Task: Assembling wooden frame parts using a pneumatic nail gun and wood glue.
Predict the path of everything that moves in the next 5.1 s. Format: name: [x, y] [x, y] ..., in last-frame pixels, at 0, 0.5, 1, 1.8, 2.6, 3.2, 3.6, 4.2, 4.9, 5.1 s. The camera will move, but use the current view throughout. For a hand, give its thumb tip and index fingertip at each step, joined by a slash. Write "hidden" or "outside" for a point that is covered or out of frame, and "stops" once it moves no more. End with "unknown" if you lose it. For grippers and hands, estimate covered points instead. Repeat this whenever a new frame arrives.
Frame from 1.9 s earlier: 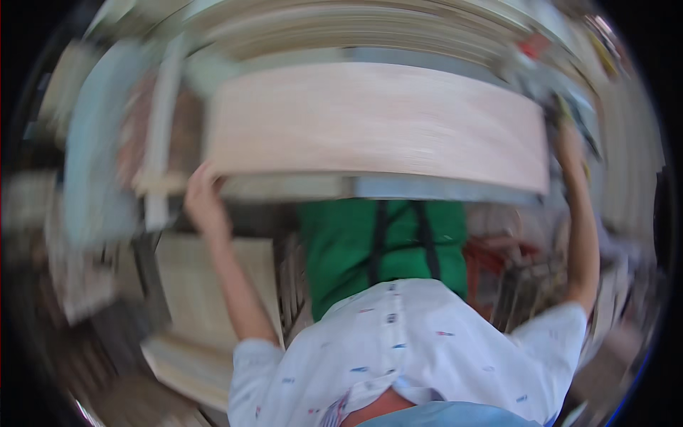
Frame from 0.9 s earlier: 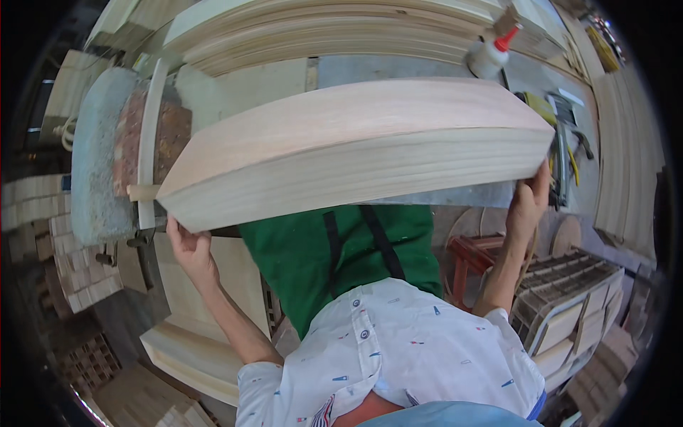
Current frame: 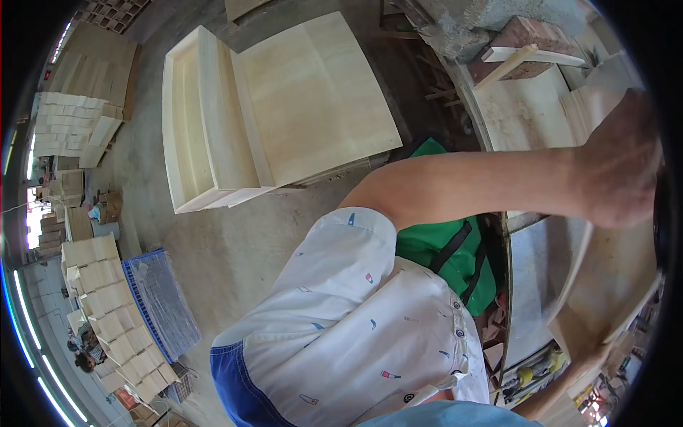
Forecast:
long wooden box frame with plywood bottom: [608, 246] [436, 90] [156, 131] [168, 116] [176, 116] hidden hidden hidden hidden hidden
left hand: [645, 183]/[647, 155] [342, 36]/[304, 17] [131, 167]/[129, 163] [143, 150]/[137, 150] [148, 147]/[135, 146] [326, 56]/[336, 48] [483, 227]/[488, 228] [474, 278]/[475, 280] [471, 287]/[473, 290] [474, 280]/[476, 283]
right hand: [609, 326]/[619, 323] [552, 108]/[545, 67] [458, 188]/[449, 175] [462, 222]/[459, 211] [461, 228]/[463, 211] [460, 235]/[464, 219] [491, 294]/[502, 284] outside outside outside

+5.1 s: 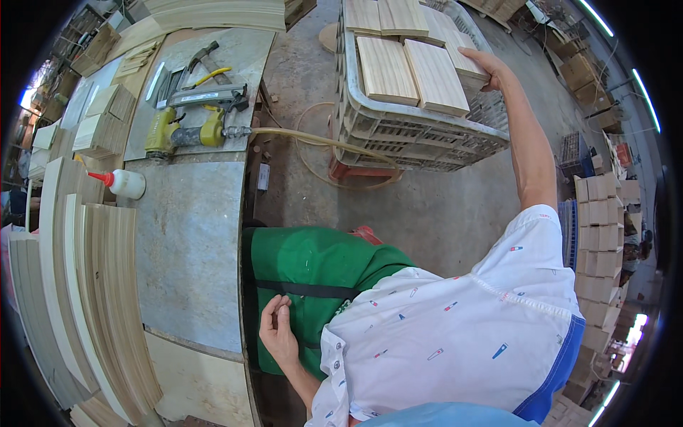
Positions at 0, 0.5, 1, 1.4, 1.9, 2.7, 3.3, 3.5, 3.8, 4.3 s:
stack of short wooden boards: [466, 60] [467, 61] [472, 59] [489, 28] [175, 265] [165, 286] stops
left hand: [283, 307]/[279, 296] [285, 307]/[281, 296] [296, 302]/[291, 291] [304, 290]/[288, 273] [209, 299]/[164, 279] [191, 284]/[162, 324] stops
right hand: [457, 48]/[466, 61] [463, 49]/[472, 65] [479, 52]/[469, 63] [515, 34]/[499, 35] [209, 280]/[154, 234] [138, 268]/[135, 267] [131, 275]/[140, 272] [131, 276]/[139, 270] [129, 280]/[139, 273] [127, 285]/[139, 274]

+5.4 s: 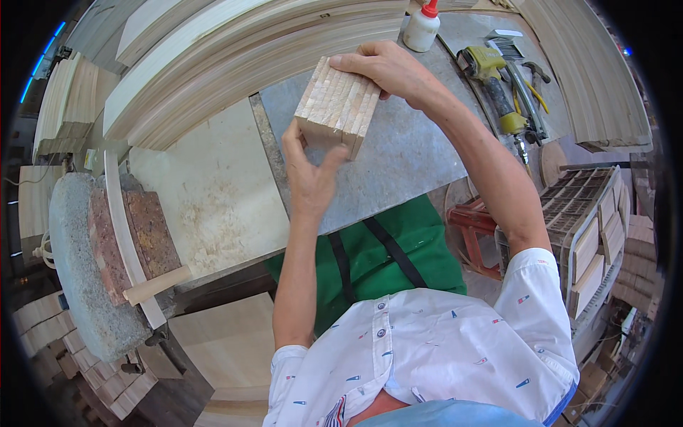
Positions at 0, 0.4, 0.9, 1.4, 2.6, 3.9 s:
stack of short wooden boards: [337, 107] [338, 108] [334, 105] [333, 104] [337, 108] [343, 123]
white glue bottle with red nozzle: [422, 29] [422, 29] [422, 29] [422, 29] [422, 29] [456, 36]
left hand: [348, 146]/[302, 117] [336, 148]/[304, 113] [369, 153]/[293, 118] [363, 149]/[291, 118] [327, 149]/[301, 111] [360, 167]/[295, 129]
right hand: [332, 59]/[353, 75] [334, 62]/[352, 76] [330, 63]/[349, 76] [329, 64]/[348, 73] [335, 64]/[351, 77] [464, 47]/[458, 22]

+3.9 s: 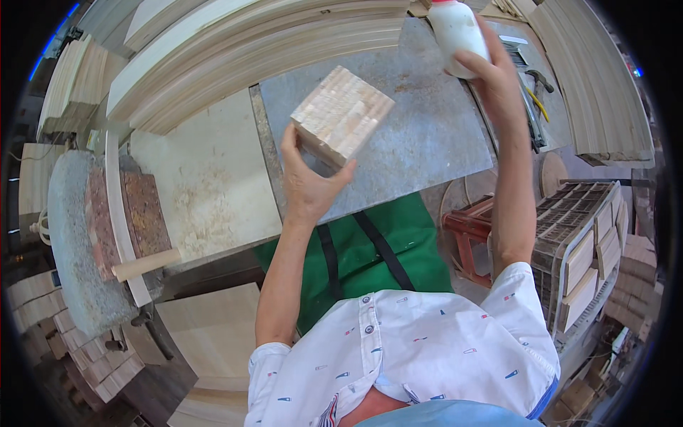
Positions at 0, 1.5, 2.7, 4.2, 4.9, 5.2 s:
white glue bottle with red nozzle: [459, 36] [421, 29] [407, 33] [427, 30] [430, 49] [406, 58]
right hand: [466, 48]/[463, 24] [430, 43]/[410, 1] [405, 48]/[394, 8] [429, 35]/[418, 8] [427, 64]/[412, 13] [391, 84]/[385, 22]

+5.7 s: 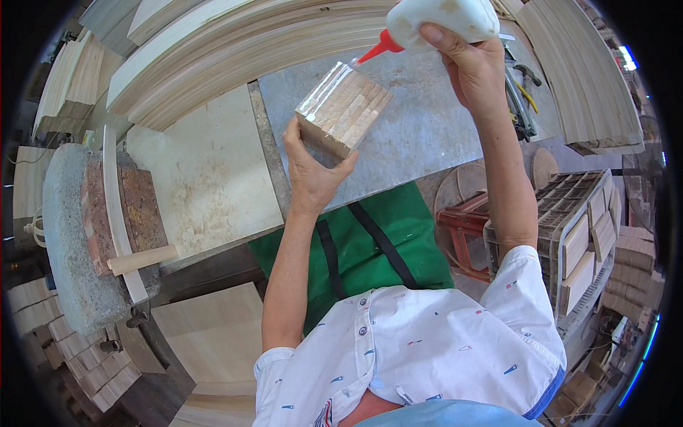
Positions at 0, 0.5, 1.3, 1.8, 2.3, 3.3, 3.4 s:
white glue bottle with red nozzle: [438, 18] [409, 45] [463, 25] [411, 51] [439, 31] [436, 48] [438, 46]
right hand: [431, 37]/outside [404, 62]/[385, 17] [461, 30]/[459, 3] [400, 73]/[387, 27] [437, 42]/[429, 9] [431, 64]/[420, 19] [435, 61]/[425, 18]

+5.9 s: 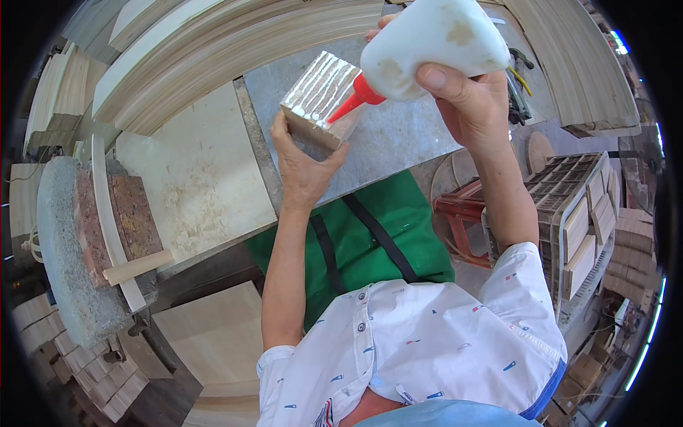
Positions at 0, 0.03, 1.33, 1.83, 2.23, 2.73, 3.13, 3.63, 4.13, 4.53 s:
white glue bottle with red nozzle: [429, 49] [431, 47] [458, 40] [474, 46] [447, 63] [473, 39] [478, 45] [452, 80] [513, 53] [530, 39]
right hand: [419, 72]/[404, 20] [420, 69]/[406, 19] [452, 55]/[446, 8] [481, 56]/[458, 15] [441, 86]/[425, 33] [470, 53]/[464, 14] [487, 50]/[474, 21] [432, 103]/[436, 47] [516, 61]/[518, 38] [547, 21]/[522, 14]

